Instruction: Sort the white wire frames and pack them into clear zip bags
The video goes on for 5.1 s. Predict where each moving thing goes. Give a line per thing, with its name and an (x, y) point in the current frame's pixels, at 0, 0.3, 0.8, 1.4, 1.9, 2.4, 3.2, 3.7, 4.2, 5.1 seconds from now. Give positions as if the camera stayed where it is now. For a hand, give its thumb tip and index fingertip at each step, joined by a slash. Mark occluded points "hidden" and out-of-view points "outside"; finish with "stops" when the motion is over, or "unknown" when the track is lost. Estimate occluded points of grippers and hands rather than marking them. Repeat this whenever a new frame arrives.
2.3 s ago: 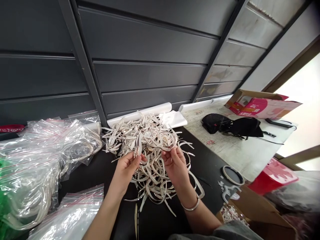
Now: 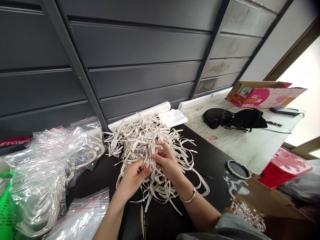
bunch of white wire frames: (148, 155) (149, 155) (151, 155) (139, 156) (138, 152) (123, 155) (126, 156) (128, 149) (128, 150) (119, 154)
white wire frame: hidden hidden hidden hidden hidden hidden (158, 134) (147, 148) (139, 153) hidden
left hand: (153, 167)/(151, 172) (153, 168)/(150, 173) (153, 166)/(151, 175) (129, 151)/(131, 153) (140, 157)/(142, 160) (112, 149)/(114, 150) (120, 150)/(126, 147) (137, 154)/(140, 152) (139, 159)/(141, 152) (118, 151)/(122, 149)
right hand: (152, 154)/(156, 146) (153, 154)/(155, 152) (156, 150)/(156, 156) (172, 141)/(169, 146) (147, 168)/(148, 168) (158, 149)/(155, 151) (161, 131)/(165, 134) (161, 147)/(160, 148) unknown

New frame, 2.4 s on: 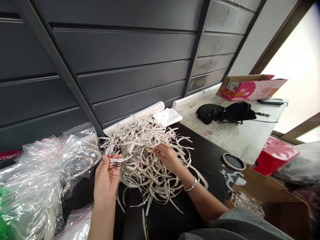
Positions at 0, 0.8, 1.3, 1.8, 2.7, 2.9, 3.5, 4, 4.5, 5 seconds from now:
bunch of white wire frames: (118, 160) (122, 160) (123, 153) (123, 155) (113, 159) (112, 159) (111, 155) (110, 154) (112, 154) (116, 153)
white wire frame: hidden (152, 134) (142, 151) (133, 156) hidden hidden hidden hidden hidden hidden
left hand: (107, 154)/(109, 156) (116, 155)/(121, 151) (131, 158)/(135, 155) (134, 163)/(136, 155) (112, 157)/(117, 154) (110, 158)/(115, 154) (116, 158)/(121, 154) (116, 158)/(121, 154) (118, 157)/(123, 154) (121, 157)/(126, 154)
right hand: (154, 150)/(152, 152) (155, 132)/(160, 134) (156, 148)/(155, 149) unknown

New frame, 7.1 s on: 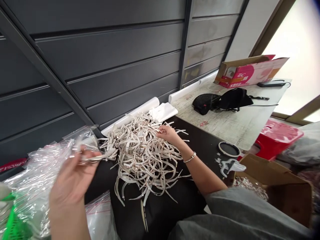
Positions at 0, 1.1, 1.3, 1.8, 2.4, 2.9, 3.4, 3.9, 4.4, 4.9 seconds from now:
bunch of white wire frames: hidden (116, 157) (114, 159) (85, 177) (121, 207) (136, 201) (134, 198) (131, 199) stops
clear zip bag: (99, 217) (99, 217) (99, 217) (99, 217) (99, 217) (99, 217) outside (121, 239) (124, 233) (124, 239)
right hand: (156, 135)/(160, 134) outside/(119, 232) outside outside outside/(124, 233) (132, 225)/(140, 237) (125, 222)/(129, 228) (128, 220)/(131, 226) (127, 218)/(131, 222) (125, 227)/(128, 231)

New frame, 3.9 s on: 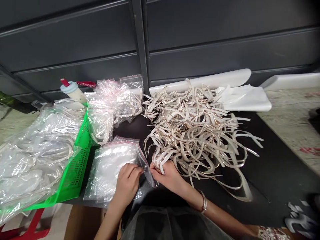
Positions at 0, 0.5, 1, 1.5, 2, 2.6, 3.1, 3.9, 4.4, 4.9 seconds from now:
clear zip bag: (142, 175) (146, 173) (146, 176) (148, 176) (145, 175) (148, 175) (150, 175) (155, 170) (159, 177) (160, 176)
left hand: (139, 171)/(143, 172) (140, 172)/(145, 171) (145, 170)/(147, 176) (145, 169)/(144, 178) (147, 168)/(147, 178) (150, 169)/(147, 175) (146, 168)/(143, 175) (159, 190)/(152, 158) (157, 188)/(165, 168) (164, 190)/(161, 164)
right hand: (152, 169)/(153, 175) (152, 168)/(153, 173) (149, 172)/(150, 176) (148, 174)/(148, 172) (149, 174)/(149, 174) (147, 177)/(151, 174) (152, 169)/(157, 173) (154, 164)/(154, 166) (150, 172)/(150, 171) (155, 164)/(153, 164)

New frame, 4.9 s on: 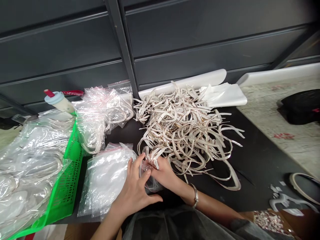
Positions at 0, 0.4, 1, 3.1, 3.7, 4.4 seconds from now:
bunch of white wire frames: (154, 157) (155, 156) (154, 157) (151, 142) (145, 150) (134, 163)
clear zip bag: (149, 179) (147, 178) (141, 175) (141, 139) (128, 150) (127, 156)
left hand: (159, 192)/(152, 167) (154, 184)/(142, 173) (126, 172)/(140, 163) (154, 160)/(160, 152) (128, 151)/(132, 140) (115, 149)/(120, 145)
right hand: (148, 167)/(147, 168) (145, 165)/(147, 164) (149, 167)/(147, 168) (145, 152)/(139, 155) (134, 158)/(140, 164) (133, 143)/(133, 142)

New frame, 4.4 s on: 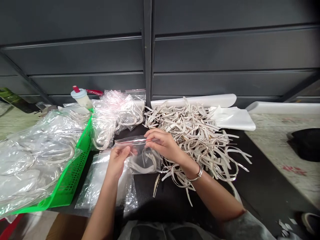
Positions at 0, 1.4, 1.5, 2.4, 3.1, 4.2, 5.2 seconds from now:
bunch of white wire frames: (144, 162) (139, 169) (141, 169) (106, 137) (105, 122) (105, 136) (105, 136)
clear zip bag: (139, 155) (140, 161) (141, 160) (104, 130) (104, 118) (104, 129) (104, 129)
white wire frame: hidden hidden hidden hidden hidden (176, 120) (162, 161)
left hand: (130, 146)/(132, 144) (126, 150)/(126, 151) (128, 151)/(126, 147) (98, 130)/(89, 124) (113, 130)/(109, 121) (123, 167)/(123, 159) (153, 174)/(155, 163)
right hand: (147, 143)/(147, 142) (155, 152)/(154, 157) (157, 151)/(156, 156) (159, 159)/(157, 160) (155, 172)/(153, 175) (183, 118)/(179, 117) (163, 169)/(156, 168)

